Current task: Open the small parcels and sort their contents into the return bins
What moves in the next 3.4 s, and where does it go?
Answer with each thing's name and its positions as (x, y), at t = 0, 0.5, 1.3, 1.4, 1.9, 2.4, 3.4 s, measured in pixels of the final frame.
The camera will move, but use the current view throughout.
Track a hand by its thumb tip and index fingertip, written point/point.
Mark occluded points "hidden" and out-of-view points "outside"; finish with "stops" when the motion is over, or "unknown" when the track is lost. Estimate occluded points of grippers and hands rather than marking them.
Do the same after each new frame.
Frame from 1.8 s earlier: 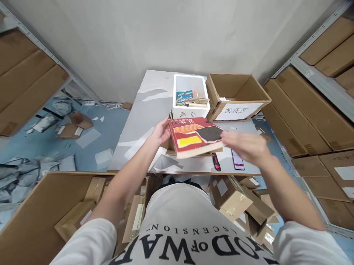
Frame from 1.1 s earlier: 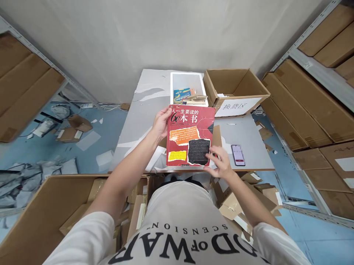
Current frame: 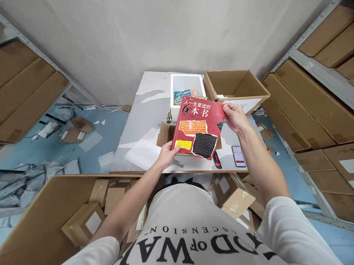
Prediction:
red paperback book: (198, 128) (197, 135) (193, 120) (197, 123) (191, 130) (194, 132) (199, 123)
left hand: (181, 147)/(180, 141) (172, 147)/(167, 145) (176, 149)/(183, 147) (183, 151)/(182, 146) (183, 153)/(180, 151) (181, 152)/(179, 150) (187, 155)/(187, 151)
right hand: (221, 105)/(220, 108) (223, 115)/(217, 108) (208, 93)/(207, 93) (203, 95)/(204, 96) (209, 105)/(207, 105) (210, 110)/(205, 108) (201, 98)/(202, 101)

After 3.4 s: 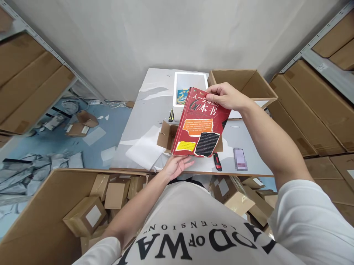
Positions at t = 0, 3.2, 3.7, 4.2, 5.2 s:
red paperback book: (201, 124) (187, 93) stops
white foam wrapping sheet: (145, 150) (161, 145) (162, 146) (162, 145) (165, 151)
left hand: (187, 157)/(187, 152) (169, 151)/(169, 146) (172, 156)/(168, 147) (172, 153)/(171, 147) (174, 147)/(168, 143)
right hand: (204, 99)/(205, 102) (206, 154)/(203, 153) unknown

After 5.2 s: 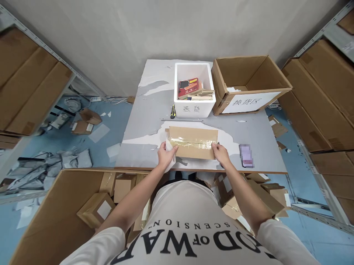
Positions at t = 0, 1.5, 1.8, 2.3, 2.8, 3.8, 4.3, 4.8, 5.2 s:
opened small cardboard box: (192, 143) (192, 134) (193, 133) (189, 132) (191, 133) stops
red and black utility knife: hidden (220, 150) (220, 151) (209, 129) (206, 130) (182, 128) (186, 127) (200, 129) (224, 132)
white foam wrapping sheet: (168, 151) (173, 143) (172, 140) (175, 141) (175, 145) stops
left hand: (177, 147)/(170, 142) (179, 136)/(174, 137) (179, 136)/(166, 129) (180, 138)/(174, 132) (180, 139)/(171, 135) stops
right hand: (212, 143)/(211, 149) (218, 156)/(224, 152) (218, 159)/(223, 154) (210, 138)/(211, 129) (207, 139)/(209, 129) (189, 129)/(180, 127) (193, 128)/(183, 127) (210, 131)/(199, 129) (235, 135)/(223, 132)

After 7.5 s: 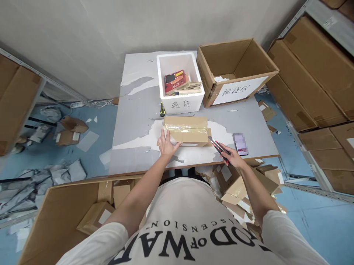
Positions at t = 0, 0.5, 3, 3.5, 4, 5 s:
opened small cardboard box: (186, 131) (186, 131) (191, 138) (191, 138) (192, 138) (185, 137)
red and black utility knife: (219, 149) (220, 143) (213, 159) (209, 159) (210, 158) (216, 132)
white foam wrapping sheet: (171, 146) (169, 147) (167, 163) (157, 146) stops
left hand: (181, 143)/(168, 130) (178, 144)/(167, 129) (180, 146)/(177, 148) (156, 130)/(150, 122) (180, 118)/(181, 112) (176, 144)/(169, 132)
right hand: (221, 153)/(219, 142) (219, 146)/(219, 143) (214, 161)/(214, 158) (209, 161)/(209, 158) (210, 159)/(210, 157) (215, 135)/(214, 132)

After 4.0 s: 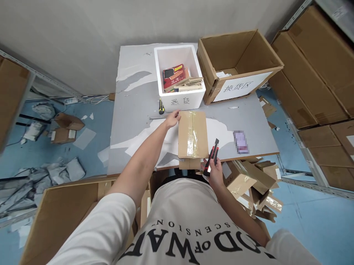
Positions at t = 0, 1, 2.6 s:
opened small cardboard box: (193, 137) (186, 136) (187, 137)
red and black utility knife: (211, 158) (217, 130) (225, 142)
left hand: (180, 116)/(180, 110) (176, 143)/(169, 131) (182, 148)/(169, 131)
right hand: (211, 158)/(211, 156) (216, 134)/(215, 130) (225, 145)/(226, 142)

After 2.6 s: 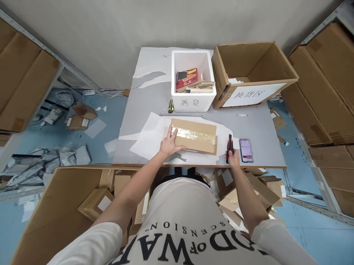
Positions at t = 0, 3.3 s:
white foam wrapping sheet: (151, 138) (238, 195)
left hand: (186, 147)/(176, 129) (223, 162)/(224, 164)
right hand: (229, 151)/(231, 148) (252, 170)/(258, 167)

